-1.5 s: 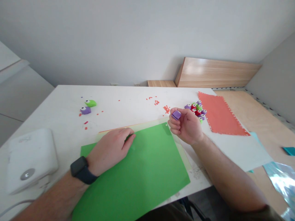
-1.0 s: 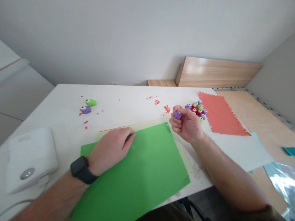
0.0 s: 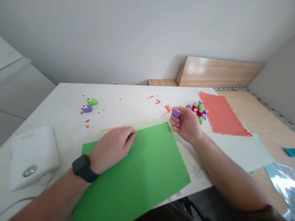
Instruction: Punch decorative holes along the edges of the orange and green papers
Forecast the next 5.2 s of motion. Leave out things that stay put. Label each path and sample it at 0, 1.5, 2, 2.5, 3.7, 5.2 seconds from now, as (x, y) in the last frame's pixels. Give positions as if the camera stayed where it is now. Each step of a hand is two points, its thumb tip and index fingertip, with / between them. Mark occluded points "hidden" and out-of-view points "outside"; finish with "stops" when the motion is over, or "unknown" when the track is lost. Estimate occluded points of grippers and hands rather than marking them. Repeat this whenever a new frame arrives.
right hand: (177, 109)/(176, 112) (179, 116)/(177, 113) (178, 116)/(175, 113) (177, 117)/(174, 115) (175, 109)/(174, 114) (175, 110)/(174, 113)

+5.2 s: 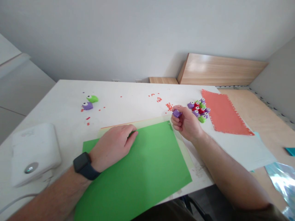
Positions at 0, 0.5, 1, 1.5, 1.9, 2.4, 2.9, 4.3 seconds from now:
right hand: (177, 108)/(175, 111) (176, 108)/(178, 110) (175, 108)/(176, 111) (179, 111)/(176, 110) (179, 113)/(177, 111) (179, 115)/(177, 112) (178, 113)/(177, 111) (175, 108)/(177, 111)

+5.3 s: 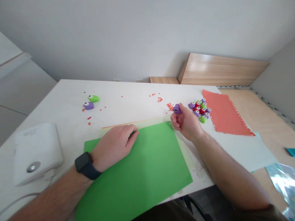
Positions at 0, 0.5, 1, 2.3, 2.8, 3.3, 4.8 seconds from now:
purple googly-eyed paper punch: (177, 109) (177, 109) (176, 110) (177, 109) (178, 105) (194, 97) (181, 114)
right hand: (178, 103)/(177, 115) (179, 103)/(176, 113) (179, 104)/(176, 113) (180, 104)/(177, 109) (177, 106)/(180, 103) (194, 98)/(192, 97) (97, 110)/(95, 99)

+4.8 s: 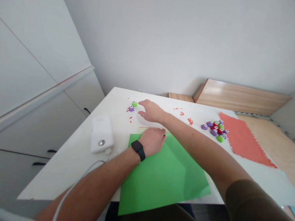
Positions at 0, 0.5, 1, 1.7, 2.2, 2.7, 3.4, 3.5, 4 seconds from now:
purple googly-eyed paper punch: (131, 109) (133, 109) (191, 111) (198, 127) (198, 127) (199, 127) (198, 127) (198, 127) (197, 129)
green paper sheet: (160, 169) (160, 169) (160, 169) (160, 160) stops
right hand: (140, 112)/(139, 104) (134, 110)/(133, 107) (185, 112)/(185, 111) (200, 127)/(196, 124) (199, 128)/(195, 126) (199, 128)/(196, 127) (201, 127)/(197, 126) (201, 126)/(197, 126) (198, 127)/(196, 129)

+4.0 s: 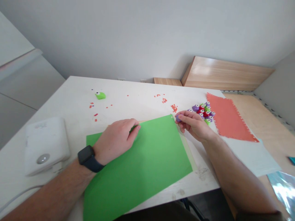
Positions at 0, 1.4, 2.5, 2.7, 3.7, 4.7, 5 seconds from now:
right hand: (179, 116)/(178, 119) (179, 115)/(179, 119) (180, 113)/(179, 116) (179, 116)/(177, 116) (178, 117)/(175, 118) (177, 121)/(174, 119) (176, 122)/(175, 119)

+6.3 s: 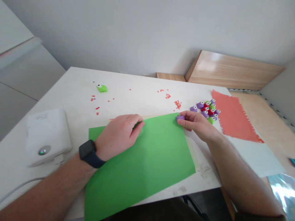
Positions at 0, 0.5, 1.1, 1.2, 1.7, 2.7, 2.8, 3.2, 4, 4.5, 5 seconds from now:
purple googly-eyed paper punch: (181, 118) (180, 117) (180, 118) (181, 118) (180, 118) (183, 114) (183, 115) (184, 114) (194, 106) (196, 108) (191, 118)
right hand: (178, 121)/(178, 120) (177, 121)/(178, 120) (177, 121)/(178, 119) (177, 121)/(178, 119) (176, 121)/(179, 120) (183, 115)/(181, 115) (184, 114)/(182, 114) (185, 113)/(182, 113) (190, 110)/(192, 101) (195, 113)/(197, 105) (192, 117)/(190, 116)

